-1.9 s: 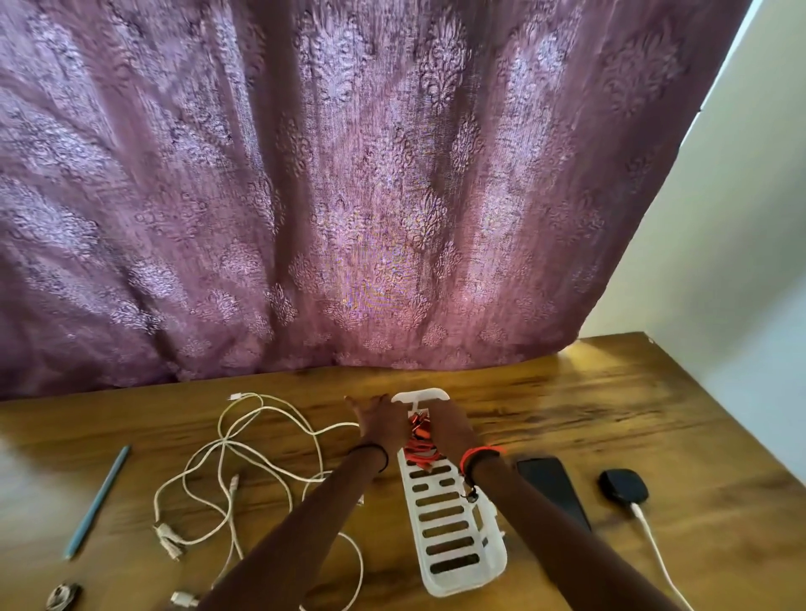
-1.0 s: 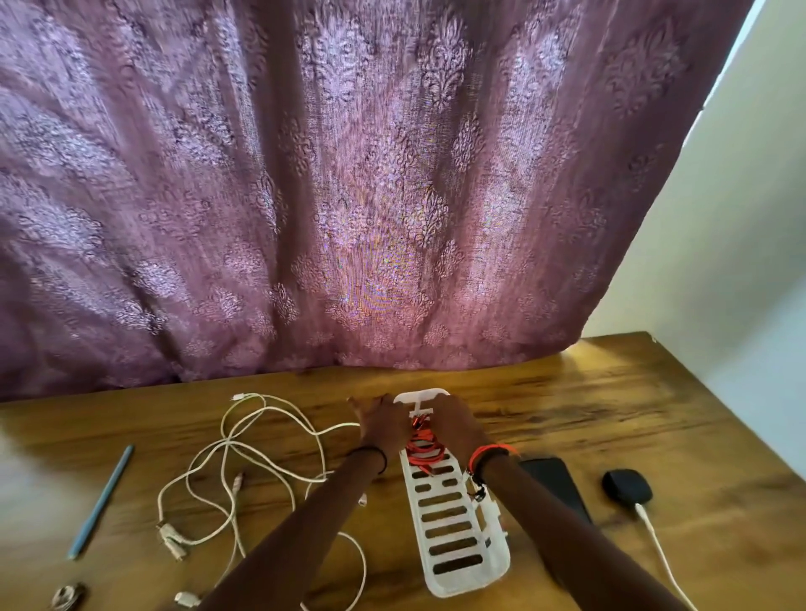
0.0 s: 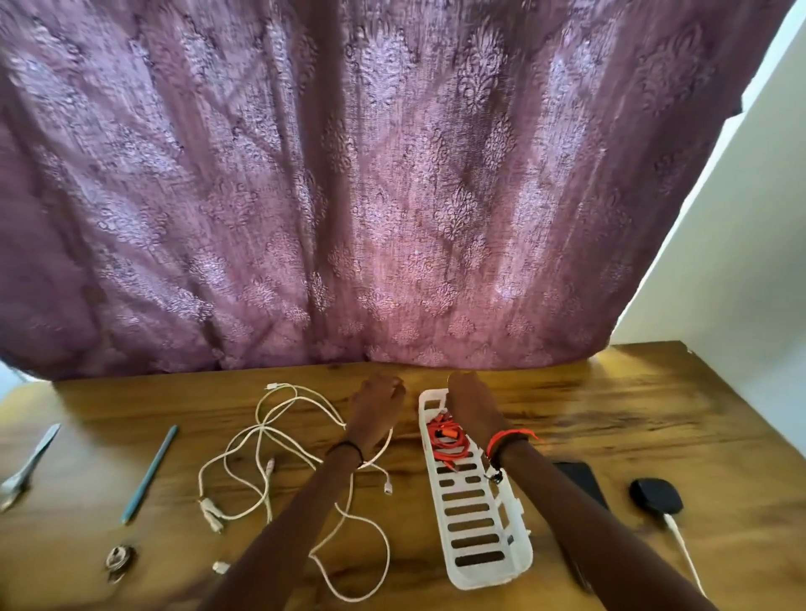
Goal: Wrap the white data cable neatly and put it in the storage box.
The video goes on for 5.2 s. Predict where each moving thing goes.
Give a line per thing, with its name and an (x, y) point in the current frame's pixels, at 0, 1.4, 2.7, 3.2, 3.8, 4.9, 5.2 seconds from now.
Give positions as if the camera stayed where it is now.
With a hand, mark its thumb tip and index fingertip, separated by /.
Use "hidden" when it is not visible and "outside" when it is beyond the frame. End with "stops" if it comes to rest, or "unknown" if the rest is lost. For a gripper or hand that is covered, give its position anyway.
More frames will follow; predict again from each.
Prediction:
thick white data cable: (261, 435) (348, 386) (361, 360) (376, 354) (372, 353) (360, 439) (384, 373)
left hand: (400, 386)/(403, 387) (309, 378)/(306, 386) (321, 295)/(334, 304) (281, 334)/(295, 348) (264, 282)/(296, 269) (301, 274)/(319, 246) (299, 288)/(324, 284)
right hand: (458, 391)/(455, 387) (406, 340)/(402, 332) (353, 266)/(354, 259) (424, 213)/(433, 223) (325, 299)/(321, 262) (300, 296)/(299, 290) (314, 283)/(301, 278)

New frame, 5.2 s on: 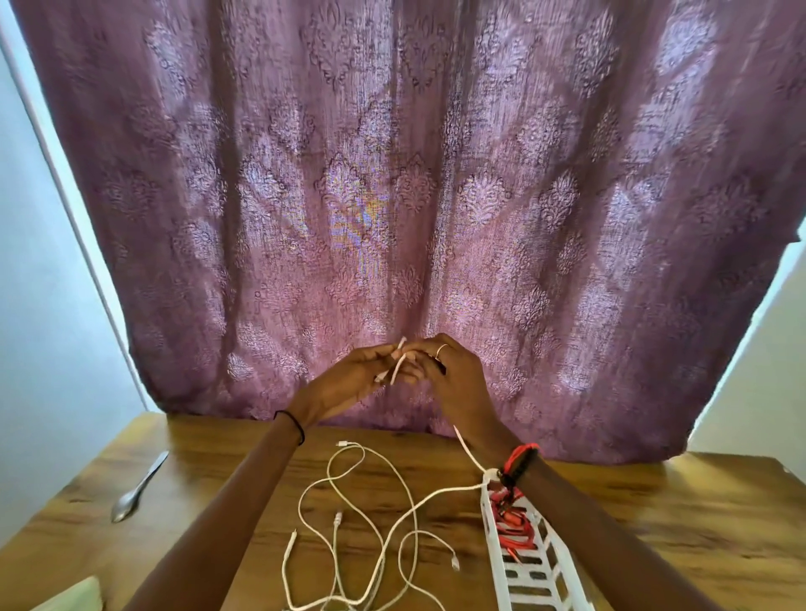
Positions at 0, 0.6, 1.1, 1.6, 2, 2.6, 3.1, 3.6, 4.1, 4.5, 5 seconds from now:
thick white data cable: (460, 441) (425, 391) (369, 356) (387, 354) (408, 349) (413, 338) (399, 326) (409, 314) (433, 326) (429, 311) (396, 317)
left hand: (400, 356)/(419, 354) (391, 341)/(404, 349) (355, 303)/(360, 283) (382, 344)/(396, 340) (402, 349)/(419, 348) (398, 330)/(415, 308) (390, 298)/(399, 285) (416, 307)/(426, 307) (422, 323)/(455, 319) (418, 292)/(448, 285) (391, 290)/(409, 279)
right hand: (415, 353)/(404, 348) (420, 339)/(408, 329) (379, 403)/(382, 404) (401, 359)/(395, 356) (426, 330)/(417, 325) (427, 351)/(414, 326) (409, 374)/(396, 375) (433, 360)/(428, 359) (467, 289)/(459, 285) (448, 289)/(440, 281) (415, 382)/(402, 394)

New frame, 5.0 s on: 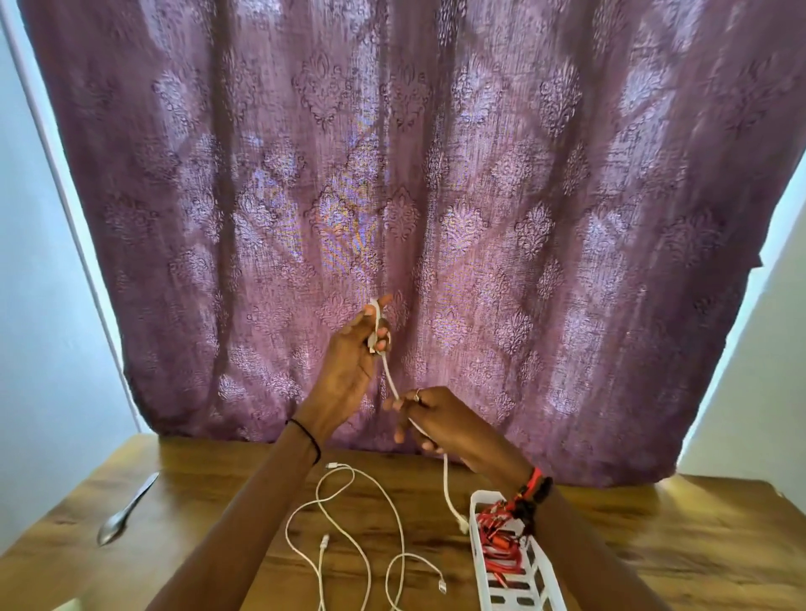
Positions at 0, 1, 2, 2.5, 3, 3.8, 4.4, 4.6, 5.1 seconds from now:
thick white data cable: (379, 338) (470, 379) (458, 392) (450, 407) (450, 390) (453, 398) (433, 399) (431, 390) (444, 399)
left hand: (374, 312)/(392, 301) (459, 386)/(477, 384) (458, 385)/(476, 385) (436, 384)/(453, 396) (434, 374)/(447, 377) (430, 375)/(452, 362) (416, 380)/(431, 366) (413, 376)/(430, 362) (426, 394)/(437, 384)
right hand: (397, 400)/(385, 412) (496, 365)/(498, 356) (457, 399)/(460, 382) (453, 404)/(447, 403) (455, 396)/(457, 355) (477, 377)/(463, 385) (473, 397)/(473, 394) (465, 396)/(466, 397) (448, 396)/(452, 394)

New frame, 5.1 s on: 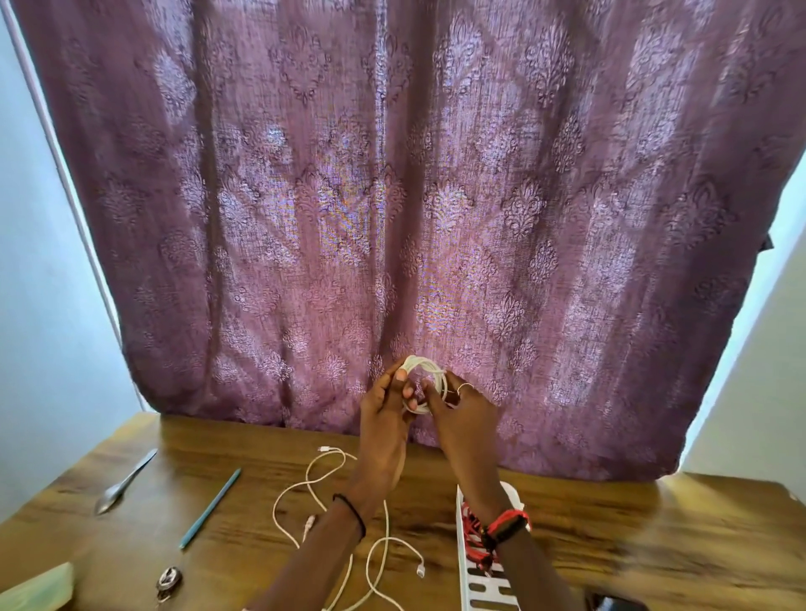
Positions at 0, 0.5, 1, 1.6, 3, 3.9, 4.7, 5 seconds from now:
thick white data cable: (423, 382) (417, 400) (421, 403) (405, 409) (429, 408) (424, 406) (428, 411) (432, 423)
left hand: (404, 376)/(415, 366) (403, 390)/(415, 394) (408, 395)/(412, 397) (388, 399)/(392, 404) (420, 411)/(433, 421) (411, 403)/(420, 394) (412, 411)/(416, 411) (427, 419)/(434, 406)
right hand: (428, 379)/(433, 378) (425, 396)/(427, 394) (433, 396)/(427, 390) (429, 413)/(429, 415) (438, 403)/(444, 407) (430, 421)/(422, 411) (443, 430)/(433, 410) (444, 416)/(441, 399)

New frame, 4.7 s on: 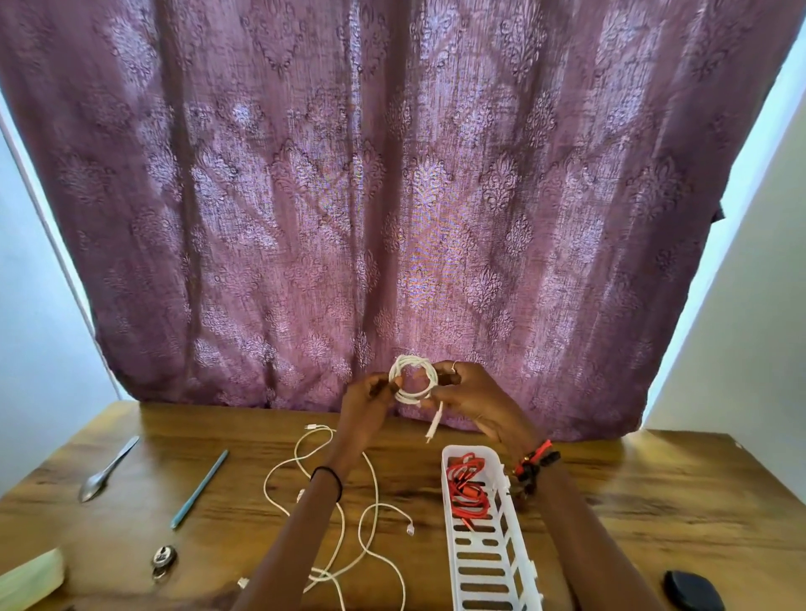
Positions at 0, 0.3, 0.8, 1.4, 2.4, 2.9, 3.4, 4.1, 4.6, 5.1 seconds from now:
thick white data cable: (413, 380) (417, 391) (411, 393) (413, 390) (415, 394) (406, 385) (430, 424) (479, 487) (471, 517) (471, 519)
left hand: (398, 382)/(402, 382) (413, 388)/(420, 375) (403, 382)/(414, 376) (406, 383)/(415, 374) (405, 404)/(410, 384) (398, 393)/(401, 372) (426, 421)/(420, 412) (458, 489)/(460, 495) (461, 512)/(457, 496) (446, 510)/(446, 494)
right hand: (428, 398)/(419, 379) (430, 384)/(426, 369) (437, 374)/(438, 372) (422, 377)/(423, 376) (423, 387)/(418, 376) (403, 394)/(408, 382) (433, 425)/(423, 402) (486, 487)/(490, 470) (484, 497)/(481, 481) (487, 488)/(480, 476)

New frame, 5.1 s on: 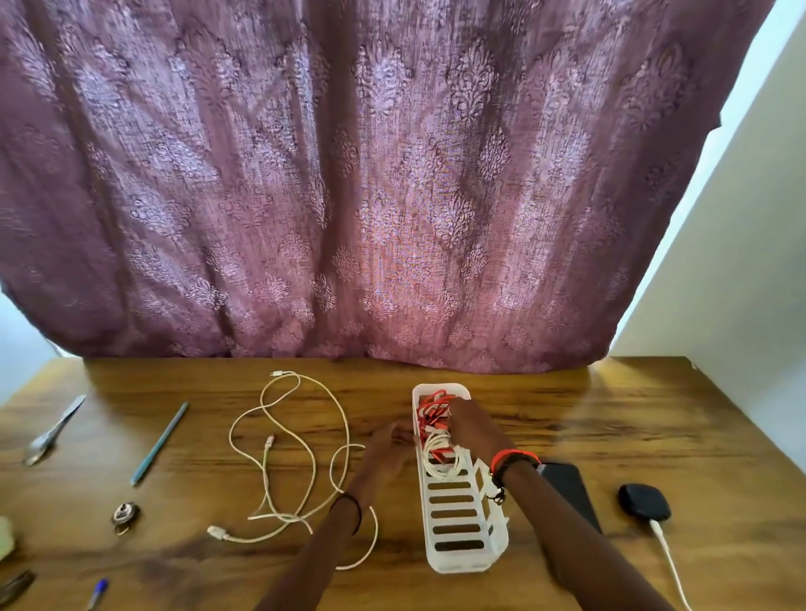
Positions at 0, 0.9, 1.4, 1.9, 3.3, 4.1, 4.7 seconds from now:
thin white data cable: (329, 466) (324, 481) (298, 458) (277, 426) (293, 350) (281, 311) (277, 314)
left hand: (416, 447)/(416, 432) (328, 466)/(339, 461) (336, 414)/(332, 415) (317, 348)/(323, 352) (241, 233)/(273, 213) (252, 172)/(264, 150) (287, 213)/(305, 222)
right hand: (457, 423)/(450, 412) (369, 456)/(368, 456) (344, 393)/(347, 395) (325, 340)/(314, 322) (343, 235)/(332, 230) (331, 263)/(326, 256) (311, 226)/(309, 223)

